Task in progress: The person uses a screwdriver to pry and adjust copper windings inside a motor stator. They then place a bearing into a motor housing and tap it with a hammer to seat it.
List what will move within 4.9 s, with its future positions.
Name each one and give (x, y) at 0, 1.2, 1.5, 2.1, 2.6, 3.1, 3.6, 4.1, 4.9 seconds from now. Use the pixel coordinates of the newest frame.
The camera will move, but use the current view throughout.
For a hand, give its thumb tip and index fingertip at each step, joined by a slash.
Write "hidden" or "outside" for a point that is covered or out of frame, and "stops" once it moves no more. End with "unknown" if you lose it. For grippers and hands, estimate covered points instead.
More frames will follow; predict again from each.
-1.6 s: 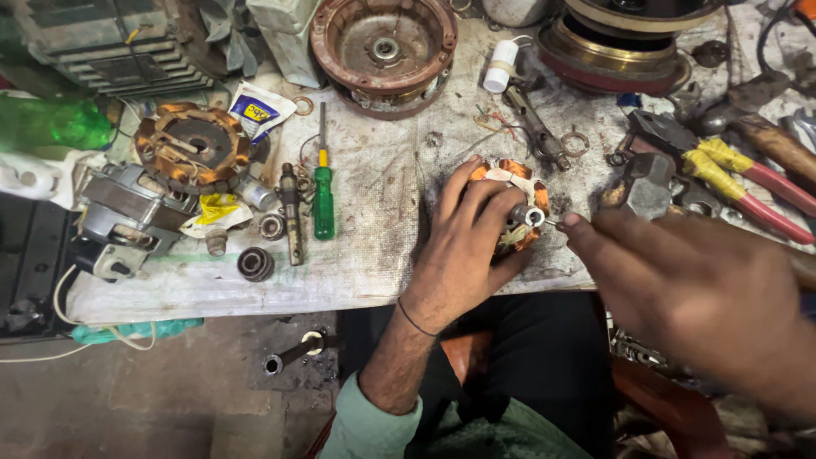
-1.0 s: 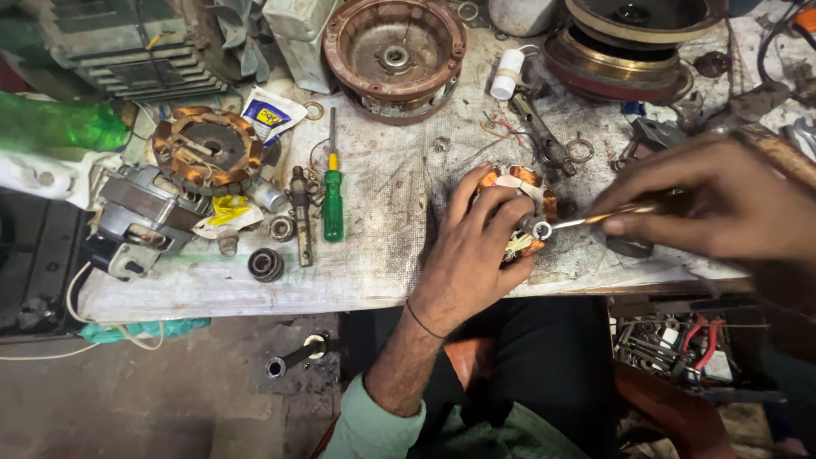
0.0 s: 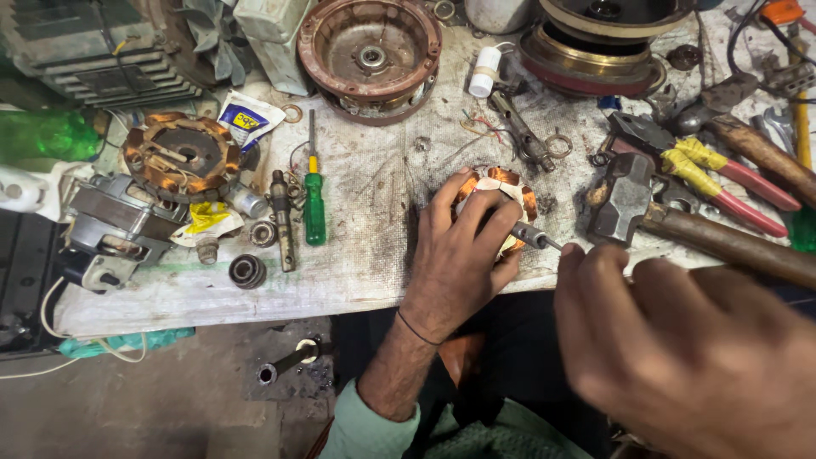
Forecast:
copper-wound stator with white binding and shaft: (496, 212) (485, 208) (483, 207) (484, 205) (491, 224) (480, 236) (476, 237) (480, 244) (477, 226)
amber-handled screwdriver: (561, 249) (531, 180) (534, 150) (540, 96) (585, 137) (606, 148) (602, 149) (575, 223) (521, 229)
left hand: (514, 257)/(520, 206) (508, 249)/(496, 180) (508, 247)/(492, 169) (507, 247)/(494, 162) (515, 258)/(501, 177) (497, 231)/(509, 191) (489, 233)/(502, 190) (482, 227)/(476, 191) (484, 214)/(463, 195)
right hand: (595, 298)/(605, 257) (550, 177)/(569, 149) (593, 200)/(586, 170) (571, 170)/(547, 142) (569, 175)/(564, 141) (566, 180)/(594, 165) (583, 174)/(586, 157) (563, 245)/(572, 190) (523, 257)/(526, 219)

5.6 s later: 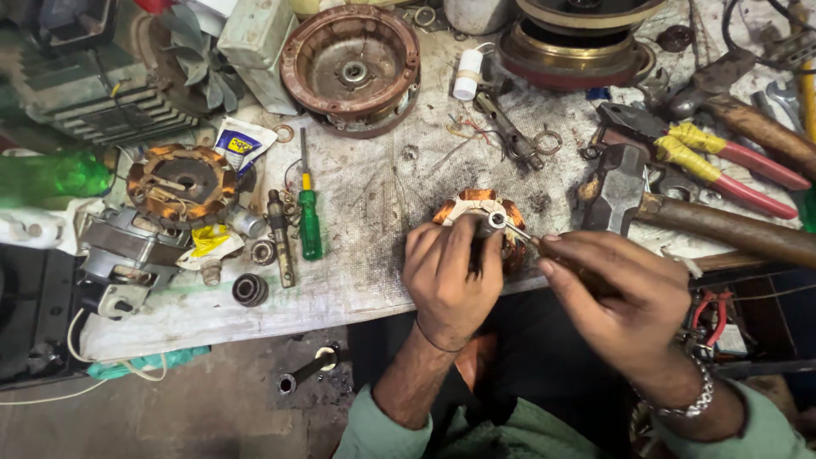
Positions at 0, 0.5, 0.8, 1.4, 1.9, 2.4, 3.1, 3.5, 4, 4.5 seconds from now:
amber-handled screwdriver: (555, 255) (600, 234) (563, 240) (545, 213) (527, 241) (510, 232) (557, 195) (567, 194) (538, 196) (544, 197)
left hand: (493, 228)/(476, 216) (495, 230)/(485, 217) (494, 229)/(486, 218) (499, 227)/(484, 211) (495, 227)/(489, 210) (496, 228)/(490, 214) (494, 232)/(486, 216) (498, 229)/(490, 220) (496, 233)/(487, 216) (501, 235)/(501, 215)
right hand: (547, 263)/(553, 235) (572, 241)/(590, 204) (534, 232)/(518, 211) (531, 214)/(520, 200) (579, 241)/(530, 190) (538, 254)/(551, 215) (595, 208)/(565, 174) (597, 213)/(580, 183) (561, 193)/(537, 180) (549, 207)/(523, 191)

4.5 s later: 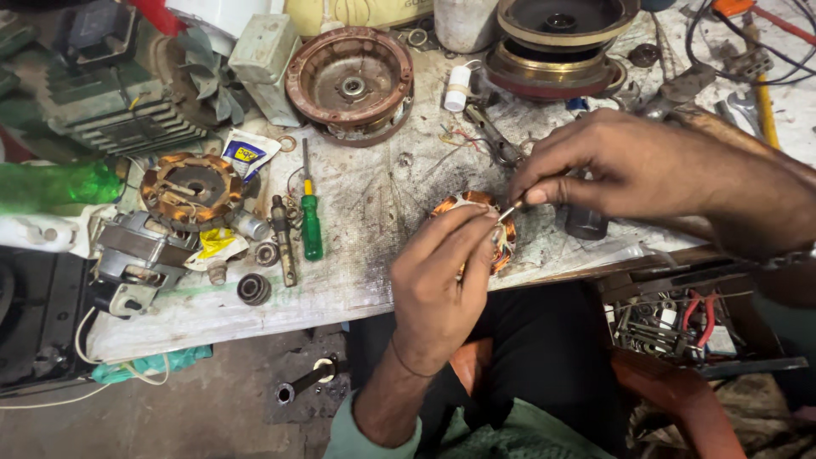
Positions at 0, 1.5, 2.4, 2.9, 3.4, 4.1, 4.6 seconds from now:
copper-wound stator with white binding and shaft: (474, 232) (480, 239) (479, 239) (473, 231) (469, 234) (455, 229) (457, 226)
amber-handled screwdriver: (529, 196) (528, 124) stops
left hand: (491, 234)/(490, 215) (495, 212)/(484, 200) (487, 205)/(492, 196) (464, 212)/(474, 195) (478, 223)/(473, 203) (452, 220)/(446, 195) (448, 219)/(455, 191)
right hand: (537, 209)/(512, 196) (489, 248)/(490, 224) (479, 237)/(484, 210) (485, 242)/(487, 221) (485, 274)/(501, 208) (455, 278)/(475, 231) (462, 272)/(469, 230)

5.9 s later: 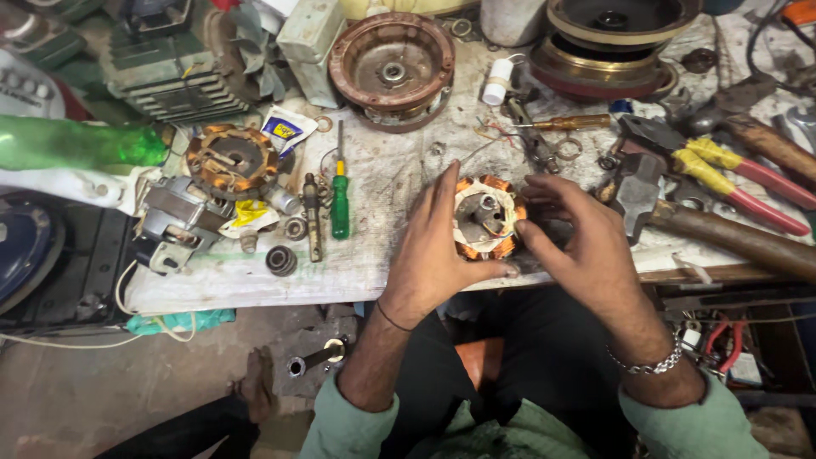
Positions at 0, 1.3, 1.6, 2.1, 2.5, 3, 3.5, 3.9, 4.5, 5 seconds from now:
copper-wound stator with white binding and shaft: (485, 217) (404, 207) (392, 193) (391, 197) (392, 197) (382, 203) stops
reddish-brown motor cover: (391, 62) (391, 62) (391, 62) (396, 61) (483, 13) (428, 45) (315, 34) (372, 32) (402, 55) (401, 69)
motor housing with yellow ring: (399, 117) (399, 117) (399, 117) (399, 117) (399, 117) (399, 117) (396, 85) (451, 121) (499, 211) (496, 216)
left hand: (513, 272)/(451, 156) (395, 228)/(371, 160) (426, 210)/(344, 158) (430, 213)/(340, 161) (433, 214)/(345, 161) (372, 136)/(331, 65) (294, 110)/(280, 69) (352, 79)/(340, 29) (398, 75)/(404, 62) (329, 94)/(332, 39)
right hand: (525, 226)/(534, 181) (548, 215)/(551, 179) (461, 178)/(463, 131) (438, 72)/(416, 46) (526, 33)/(527, 18) (504, 40)/(490, 25) (409, 136)/(391, 94) (483, 155)/(469, 131) (555, 275)/(523, 240) (589, 265)/(599, 209)

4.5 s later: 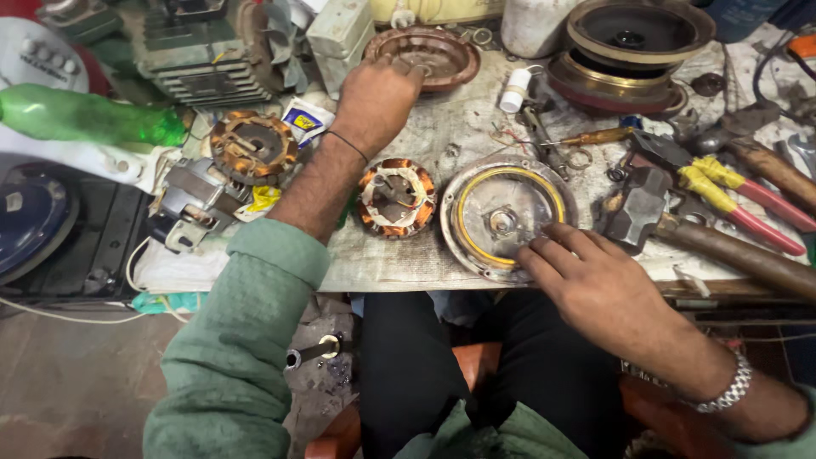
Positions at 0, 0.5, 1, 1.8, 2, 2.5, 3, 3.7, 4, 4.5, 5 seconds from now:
motor housing with yellow ring: (506, 217) (502, 221) (502, 223) (519, 233) (514, 234) (517, 235) (519, 235) stops
small steel ball bearing: hidden hidden hidden hidden hidden hidden hidden (600, 170) (543, 208) (513, 233) (516, 230)
left hand: (417, 77)/(424, 65) (352, 89)/(360, 37) (515, 294)/(499, 247) (523, 314)/(517, 272) (522, 316)/(514, 276) (520, 320)/(514, 277) (520, 318)/(515, 276) (513, 312)/(504, 259) (513, 311)/(497, 253) (519, 310)/(502, 256) (520, 312)/(503, 258)
right hand: (556, 283)/(527, 246) (590, 275)/(603, 221) (612, 266)/(656, 201) (627, 249)/(674, 214) (614, 202)/(639, 178) (569, 185)/(561, 165) (606, 161)/(609, 159) (627, 164)/(609, 179) (543, 226)/(544, 217) (529, 264)/(522, 239) (533, 248)/(530, 236)

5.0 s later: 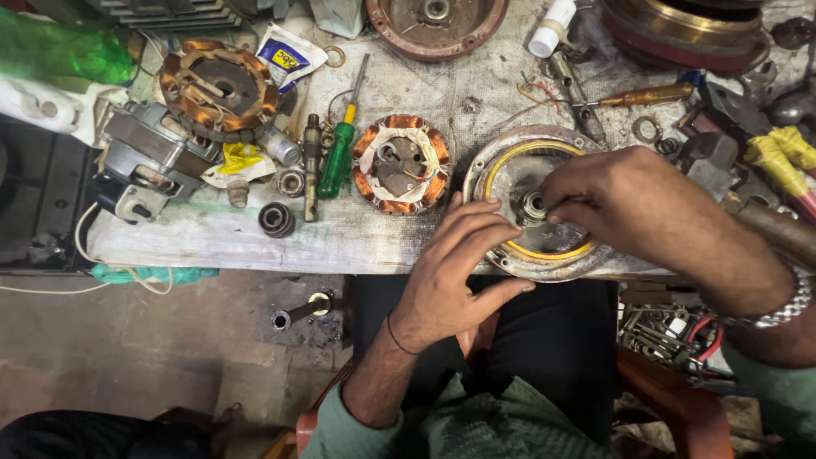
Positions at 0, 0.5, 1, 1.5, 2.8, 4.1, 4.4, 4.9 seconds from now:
motor housing with yellow ring: (542, 204) (538, 202) (554, 204) (554, 201) (540, 201) (564, 176) (571, 173) (573, 155)
small steel ball bearing: (535, 204) (570, 211) (570, 211) (570, 211) (570, 211) (570, 211) (570, 211) hidden
wooden-handled ball-peen hammer: (798, 112) (798, 112) (798, 112) outside outside outside (740, 174) (754, 186)
left hand: (530, 292)/(516, 234) (527, 291)/(508, 237) (541, 300)/(501, 207) (550, 287)/(518, 218) (555, 275)/(517, 236) (569, 258)/(536, 214) (557, 205)/(485, 121) (529, 143)/(510, 92)
right hand: (547, 220)/(545, 206) (557, 236)/(558, 211) (726, 204)/(745, 182) (756, 210)/(782, 171) (755, 229)/(778, 206) (787, 185)/outside (722, 238)/(733, 179) (730, 232)/(725, 158)

